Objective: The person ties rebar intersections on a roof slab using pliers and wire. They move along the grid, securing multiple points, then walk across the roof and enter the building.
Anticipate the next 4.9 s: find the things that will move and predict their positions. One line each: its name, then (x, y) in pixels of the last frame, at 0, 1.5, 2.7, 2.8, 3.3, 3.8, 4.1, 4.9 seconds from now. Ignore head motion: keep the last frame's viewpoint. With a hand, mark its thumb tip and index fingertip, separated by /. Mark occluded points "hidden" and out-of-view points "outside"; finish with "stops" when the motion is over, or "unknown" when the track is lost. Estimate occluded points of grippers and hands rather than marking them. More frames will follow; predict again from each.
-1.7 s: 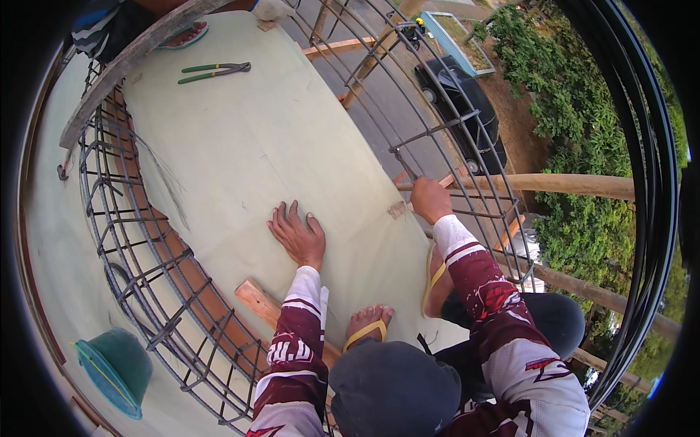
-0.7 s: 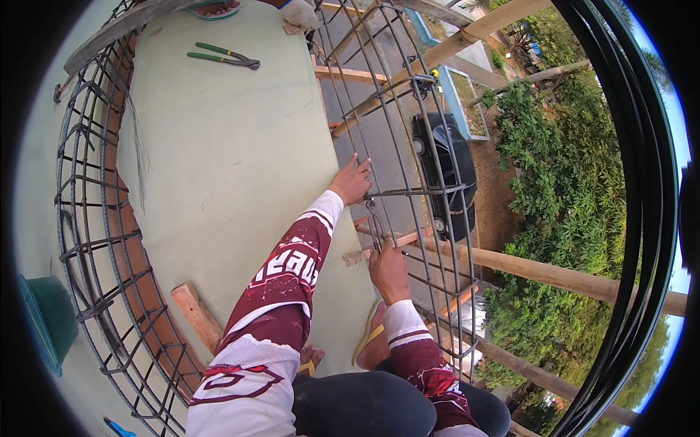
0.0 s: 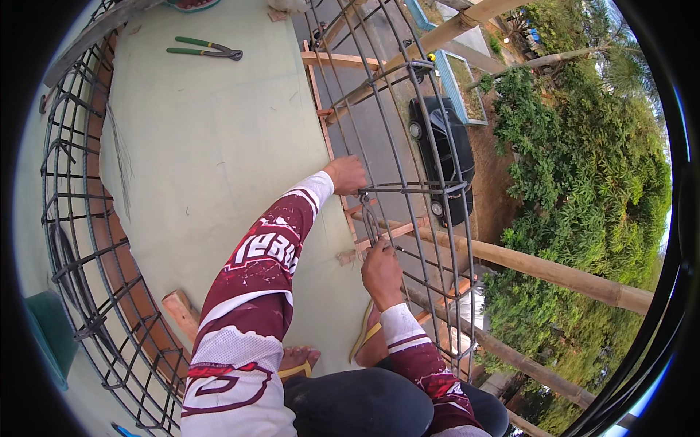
black-handled steel pincers: (372, 222) (368, 223) (374, 228) (368, 227) (370, 230) (367, 230) (363, 235) (373, 233)
right hand: (370, 251)/(383, 241) (377, 248)/(391, 253) (375, 253)/(389, 252) (367, 254)/(376, 255) (369, 250)/(369, 260) (374, 247)/(363, 255) (368, 251)/(365, 259) (378, 254)/(391, 256)

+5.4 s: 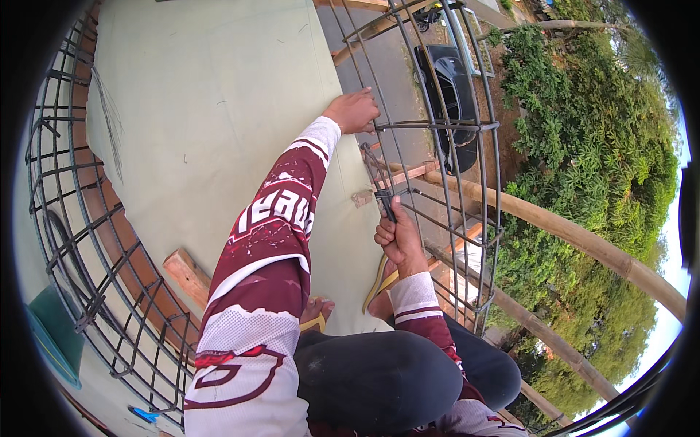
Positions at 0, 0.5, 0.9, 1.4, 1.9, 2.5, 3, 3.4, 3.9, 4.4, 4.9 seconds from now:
black-handled steel pincers: (380, 180) (379, 207) (338, 213) (322, 248) stops
piece of thin tie wire: hidden hidden (318, 185) (233, 164) (328, 216) (350, 222) (334, 194) (335, 180) (366, 135) (391, 126) (397, 128)
left hand: (369, 129)/(369, 119) (378, 152)/(368, 136) (319, 202)/(320, 208) (225, 189)/(234, 188) (320, 214)/(329, 221) (340, 236)/(344, 234) (318, 224)/(321, 224) (319, 210)/(323, 211) (345, 134)/(344, 136) (374, 114)/(373, 115) (383, 113)/(381, 114)
right hand: (396, 199)/(388, 212) (370, 236)/(374, 247) (346, 232)/(352, 217) (338, 243)/(344, 227) (352, 191)/(341, 186) (370, 192)/(359, 187) (391, 153)/(393, 150) (389, 131)/(399, 123) (404, 131)/(407, 119) (408, 114)/(396, 122) (405, 117)/(402, 118)

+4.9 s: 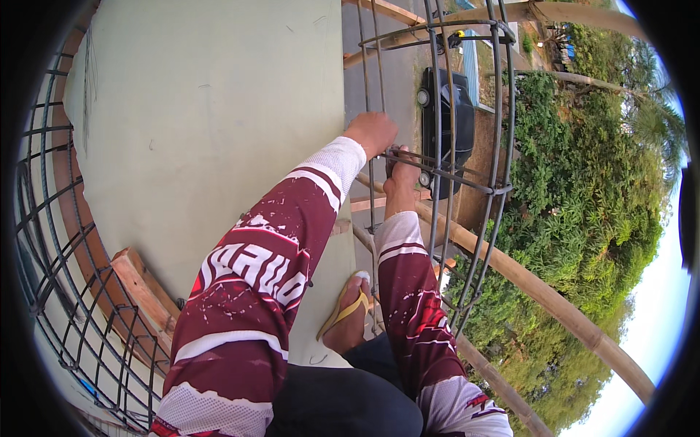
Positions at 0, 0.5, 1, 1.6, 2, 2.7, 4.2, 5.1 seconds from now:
left hand: (382, 136)/(380, 136) (376, 135)/(377, 134) (378, 136)/(373, 134) (397, 151)/(380, 138) (386, 141)/(380, 132) (380, 132)/(382, 131) (385, 109)/(384, 105) (388, 128)/(389, 128)
right hand: (405, 145)/(400, 145) (417, 142)/(410, 143) (425, 142)/(407, 138) (424, 145)/(414, 139) (419, 165)/(405, 160) (407, 150)/(405, 141) (376, 150)/(388, 130) (387, 177)/(387, 176)

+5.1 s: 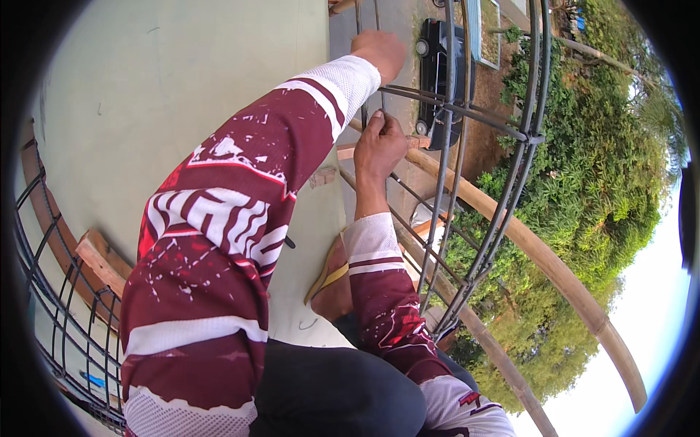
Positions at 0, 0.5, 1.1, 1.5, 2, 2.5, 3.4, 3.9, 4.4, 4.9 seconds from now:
piece of thin tie wire: (383, 101) (382, 94) (379, 83) (387, 83) (402, 84) (395, 83) (381, 83) (385, 85) (380, 88) (384, 94)
left hand: (381, 58)/(382, 58) (376, 67)/(376, 65) (376, 71)/(372, 73) (384, 77)/(370, 76) (379, 69)/(378, 65) (389, 70)/(377, 63) (403, 62)/(391, 73) (405, 74)/(393, 77) (380, 44)/(373, 54) (385, 100)/(372, 97)
right hand: (379, 113)/(379, 113) (384, 106)/(380, 103) (390, 87)/(384, 85) (394, 84)/(396, 80) (423, 80)/(419, 80) (408, 67)/(403, 68) (384, 89)/(387, 90) (383, 93)/(388, 89) (385, 92)/(390, 91) (384, 95)/(382, 97)

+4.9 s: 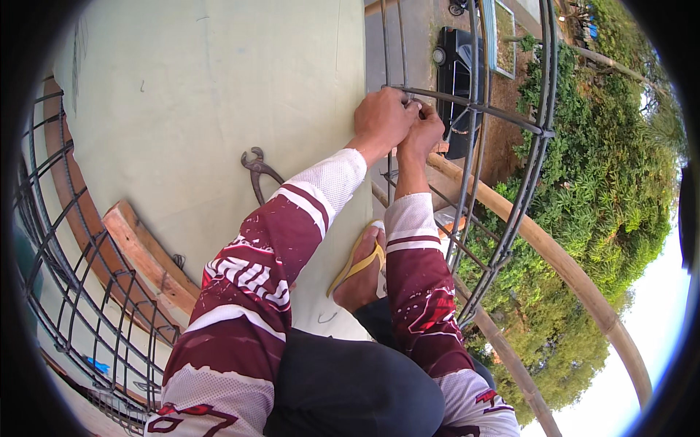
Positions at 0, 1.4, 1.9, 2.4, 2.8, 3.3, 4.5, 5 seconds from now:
black-handled steel pincers: (265, 178) (265, 178) (265, 178) (265, 178) (269, 200) (322, 184) (407, 143) (411, 146)
piece of thin tie wire: (413, 101) (404, 97) (400, 96) (401, 107) (404, 92) stops
left hand: (414, 106)/(401, 103) (213, 95)/(204, 73) (215, 99)/(196, 73) (215, 99)/(200, 74) (216, 100)/(201, 76) (213, 101)/(199, 77) (220, 99)/(207, 75) (222, 98)/(209, 74)
right hand: (411, 102)/(409, 104) (406, 104)/(411, 105) (411, 95)/(408, 104) (389, 122)/(386, 130) (300, 206)/(310, 196) (311, 196)/(319, 200) (421, 166)/(418, 141) (424, 157)/(421, 134)

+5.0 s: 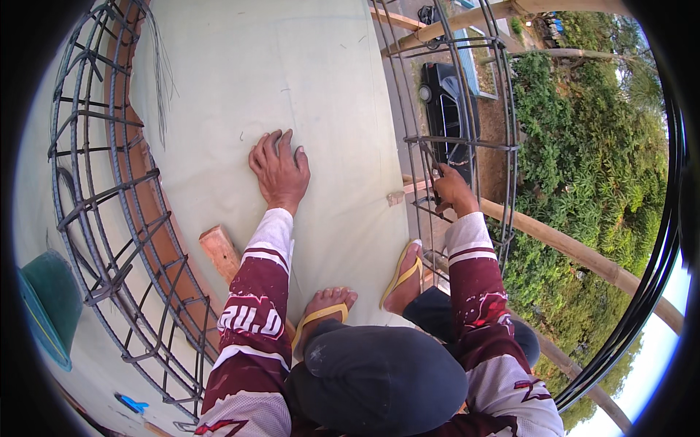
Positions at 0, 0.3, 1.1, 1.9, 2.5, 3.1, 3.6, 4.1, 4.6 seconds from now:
black-handled steel pincers: (433, 175) (430, 174) (406, 171) (411, 171) (432, 172) (431, 171) (430, 161) (425, 173) (437, 157)
right hand: (440, 183)/(434, 168) (436, 176)/(432, 164) (403, 175)/(409, 177) (404, 177)/(408, 177) (435, 178)/(432, 173) (435, 171)/(433, 171) (428, 170)/(435, 173) (426, 162)/(416, 171) (427, 171)/(428, 174)

